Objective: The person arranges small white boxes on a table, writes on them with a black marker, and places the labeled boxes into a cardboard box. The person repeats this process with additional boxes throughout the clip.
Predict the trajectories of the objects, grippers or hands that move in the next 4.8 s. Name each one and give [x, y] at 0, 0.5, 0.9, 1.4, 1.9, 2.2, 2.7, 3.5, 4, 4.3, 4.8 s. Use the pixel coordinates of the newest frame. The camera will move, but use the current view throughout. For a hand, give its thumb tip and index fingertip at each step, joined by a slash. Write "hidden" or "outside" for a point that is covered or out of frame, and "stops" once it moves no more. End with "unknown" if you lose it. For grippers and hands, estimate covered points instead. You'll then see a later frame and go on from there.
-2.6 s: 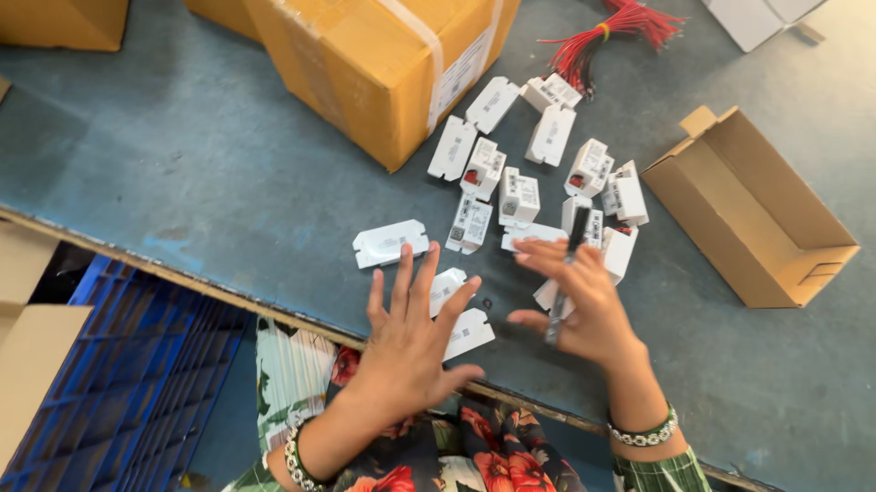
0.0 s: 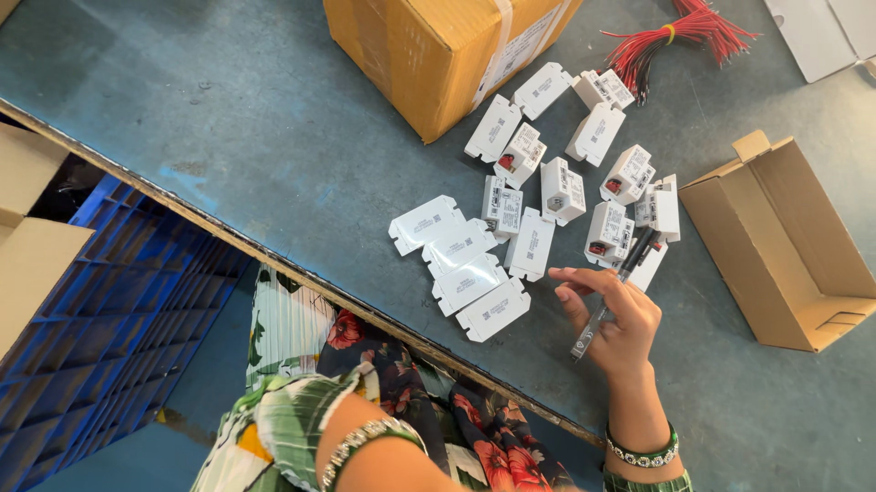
black marker: [615, 292] [613, 288] [556, 259] [556, 244] [594, 196] [540, 164] [568, 181] [541, 114] [586, 135] [686, 217] [649, 219]
small white box: [493, 128] [493, 128] [493, 128] [493, 128] [493, 128] [493, 128] [493, 128] [496, 128] [493, 177] stops
right hand: [558, 284]/[571, 272] [560, 277]/[570, 266] [558, 280]/[521, 258] [561, 268]/[516, 240] [537, 205]/[568, 192] [495, 189]/[530, 171] [533, 217]/[533, 170] [476, 173]/[519, 71] [519, 171]/[559, 106] [623, 218]/[651, 191] [601, 244]/[625, 207]

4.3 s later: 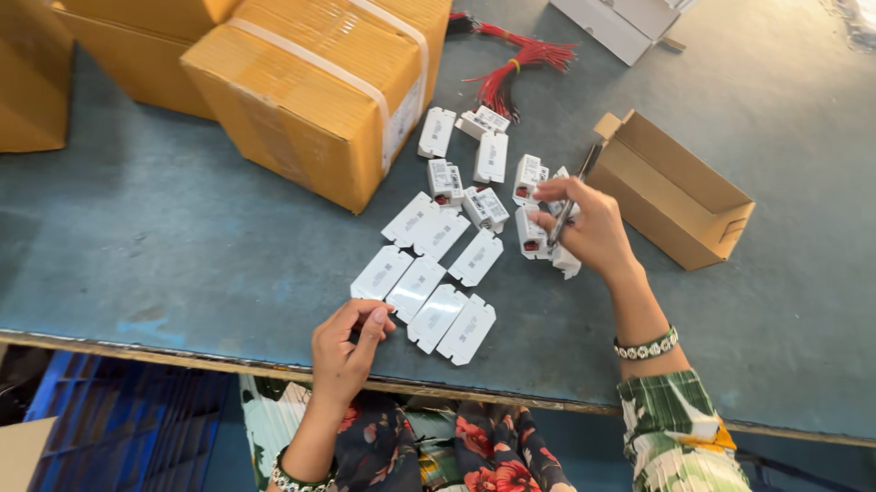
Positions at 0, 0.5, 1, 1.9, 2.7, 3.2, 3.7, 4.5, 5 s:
black marker: [572, 197] [550, 208] [565, 254] [497, 244] [437, 214] [482, 213] [485, 249] [663, 194] [498, 229]
black marker cap: hidden hidden hidden hidden hidden hidden [447, 292] [440, 377] hidden
small white box: [411, 219] [411, 219] [411, 219] [411, 219] [418, 233] [428, 223] stops
small white box: [534, 232] [534, 230] [516, 271] [487, 270] [494, 284] [497, 283] [488, 290] stops
left hand: [380, 310]/[387, 308] [384, 313]/[388, 310] [389, 314]/[394, 313] [495, 382]/[487, 353] [424, 347]/[356, 276] [372, 304]/[352, 263] [434, 323]/[410, 284] [435, 379]/[454, 389] [426, 324]/[372, 269]
right hand: [528, 215]/[540, 186] [522, 242]/[528, 205] [532, 279]/[533, 252] [465, 262]/[466, 226] [418, 242]/[407, 219] [459, 234]/[448, 210] [500, 218]/[467, 258] [699, 155]/[647, 192] [465, 225]/[454, 215]

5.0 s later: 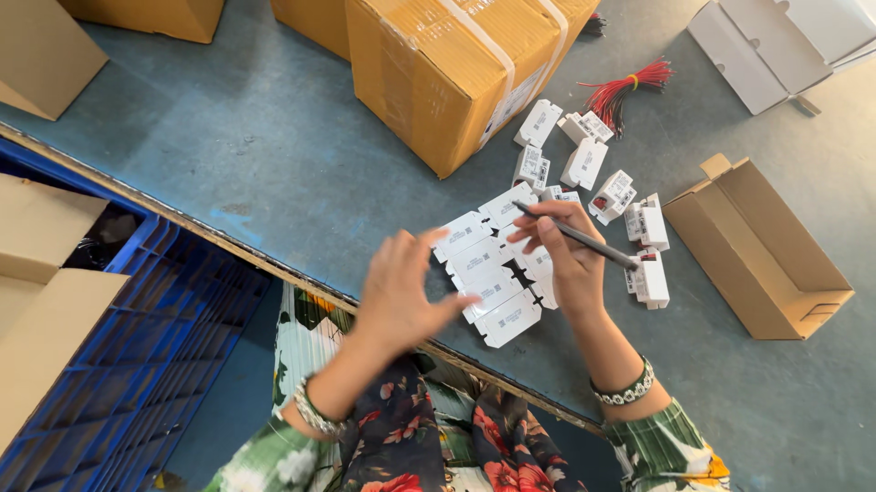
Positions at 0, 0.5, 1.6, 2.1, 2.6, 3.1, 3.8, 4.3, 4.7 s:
black marker: [576, 235] [496, 223] [517, 224] [560, 255] [555, 264] [558, 263] [634, 315] [605, 328] [602, 332]
black marker cap: hidden hidden hidden hidden hidden hidden hidden [485, 186] [497, 205]
small white box: [458, 235] [456, 237] [473, 229] [523, 229] [530, 226] [534, 226] [533, 231] stops
small white box: [476, 262] [476, 262] [480, 255] [510, 249] [511, 247] [510, 247] [512, 249] stops
small white box: [490, 290] [494, 288] [478, 276] [493, 267] [493, 262] [489, 268] [489, 268] [487, 269] [491, 276]
small white box: [508, 318] [514, 317] [468, 295] [469, 293] [470, 291] [472, 289] [472, 289] [467, 287] [472, 297]
small white box: [537, 262] [537, 262] [546, 274] [557, 323] [542, 324] [539, 321] [542, 323] [537, 321] [536, 327]
small white box: [520, 236] [520, 236] [520, 236] [520, 236] [520, 236] [520, 236] [520, 236] [555, 298] [556, 302]
small white box: [508, 206] [508, 206] [508, 206] [508, 206] [508, 206] [508, 206] [508, 206] [579, 277] [575, 278]
small white box: [549, 291] [549, 291] [561, 298] [548, 348] [531, 347] [541, 348] [520, 338] [516, 338] [523, 349]
left hand: [478, 302]/[442, 235] [516, 352]/[508, 302] [526, 331]/[530, 332] [495, 340]/[501, 350] [481, 332]/[489, 341] [539, 381]/[546, 384] [432, 235]/[434, 231] [516, 167]/[528, 183] [526, 194]/[537, 214]
right hand: [544, 221]/[536, 209] [463, 235]/[451, 212] [471, 236]/[470, 211] [531, 252]/[538, 229] [527, 250]/[541, 235] [528, 251]/[544, 235] [622, 277]/[620, 262] [613, 302]/[610, 285] [606, 307]/[600, 289]

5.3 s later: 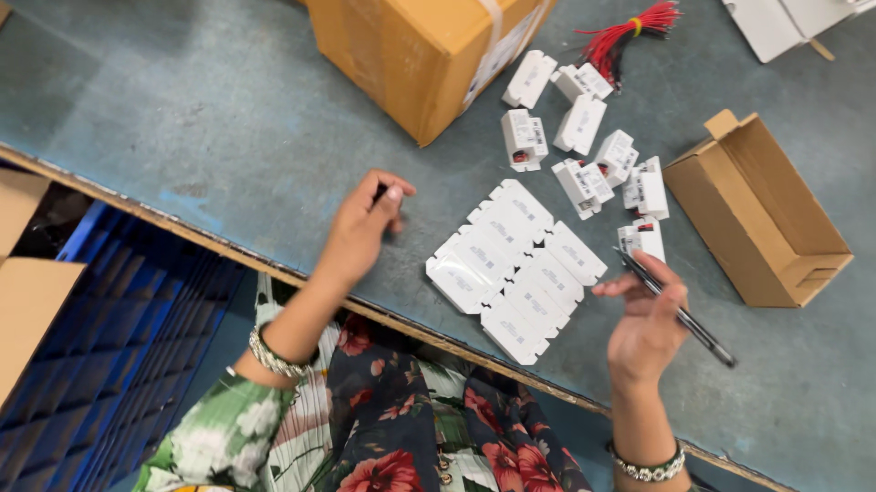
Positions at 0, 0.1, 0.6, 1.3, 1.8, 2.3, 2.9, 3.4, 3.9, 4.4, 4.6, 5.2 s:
black marker: [676, 309] [639, 279] [506, 227] [526, 249] [549, 259] [531, 304] [521, 336] [518, 337] [521, 339] stops
black marker cap: [379, 193] [404, 228] [417, 264] [431, 261] [441, 259] hidden hidden hidden hidden hidden hidden hidden
left hand: [407, 178]/[418, 184] [434, 239]/[417, 218] [440, 264]/[425, 262] [468, 264]/[441, 263] [452, 259]/[443, 256] [452, 309]/[434, 261] [450, 312]/[440, 268] stops
right hand: [683, 294]/[640, 258] [632, 265]/[592, 241] [482, 219]/[460, 222] [497, 239]/[484, 233] [495, 246]/[506, 244] [473, 289]/[482, 283] [463, 315]/[475, 308] [461, 315]/[475, 308] [463, 317]/[477, 310] [463, 312]/[477, 307] [463, 315]/[477, 310] [468, 312]/[482, 306]

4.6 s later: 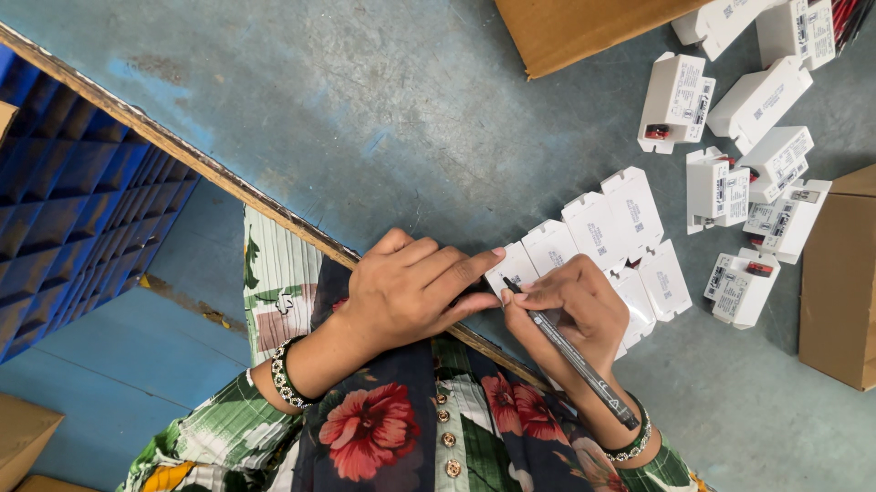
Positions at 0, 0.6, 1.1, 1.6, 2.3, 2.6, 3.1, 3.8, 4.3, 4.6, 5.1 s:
black marker: [569, 353] [575, 350] [574, 353] [587, 352] [576, 346] [575, 347] [576, 349] [581, 343] [584, 346] [633, 332] [604, 332]
right hand: [506, 300]/[525, 302] [512, 297]/[533, 297] [511, 297]/[531, 300] [520, 298]/[543, 302] [514, 294]/[535, 296] [514, 293]/[535, 296] [515, 296]/[536, 298] [518, 287]/[538, 292] [521, 295]/[541, 298] [565, 273]/[588, 281] [539, 279]/[558, 281]

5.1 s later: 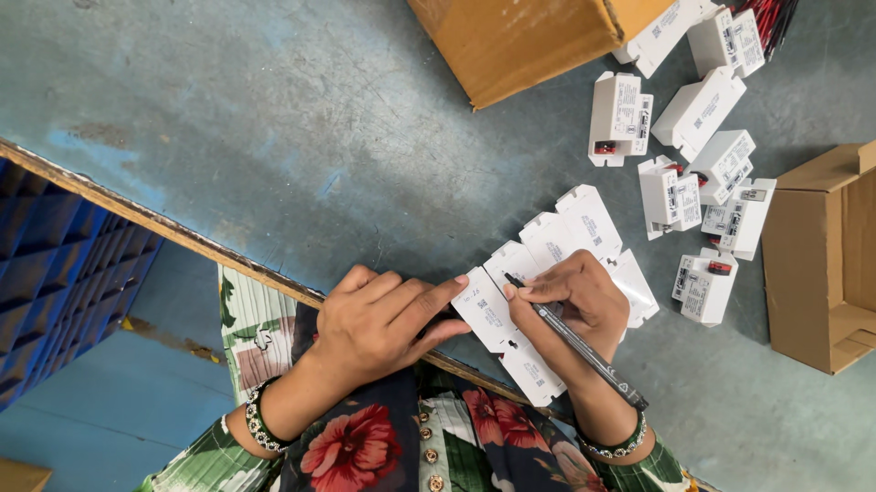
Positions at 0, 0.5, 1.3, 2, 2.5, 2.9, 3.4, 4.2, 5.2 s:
black marker: [576, 342] [578, 342] [580, 341] [583, 341] [578, 339] [581, 336] [578, 337] [580, 331] [612, 303]
left hand: [465, 324]/[459, 278] [467, 325]/[460, 278] [465, 323]/[458, 277] [465, 324]/[458, 277] [465, 322]/[458, 278] [466, 325]/[459, 278] [465, 326]/[458, 277] [464, 323]/[458, 275] [504, 238]/[510, 217]
right hand: [510, 294]/[529, 295] [512, 294]/[531, 294] [515, 291]/[535, 293] [517, 289]/[537, 292] [514, 289]/[533, 291] [518, 285]/[536, 290] [515, 287]/[534, 289] [517, 279]/[535, 284] [547, 260]/[563, 257]

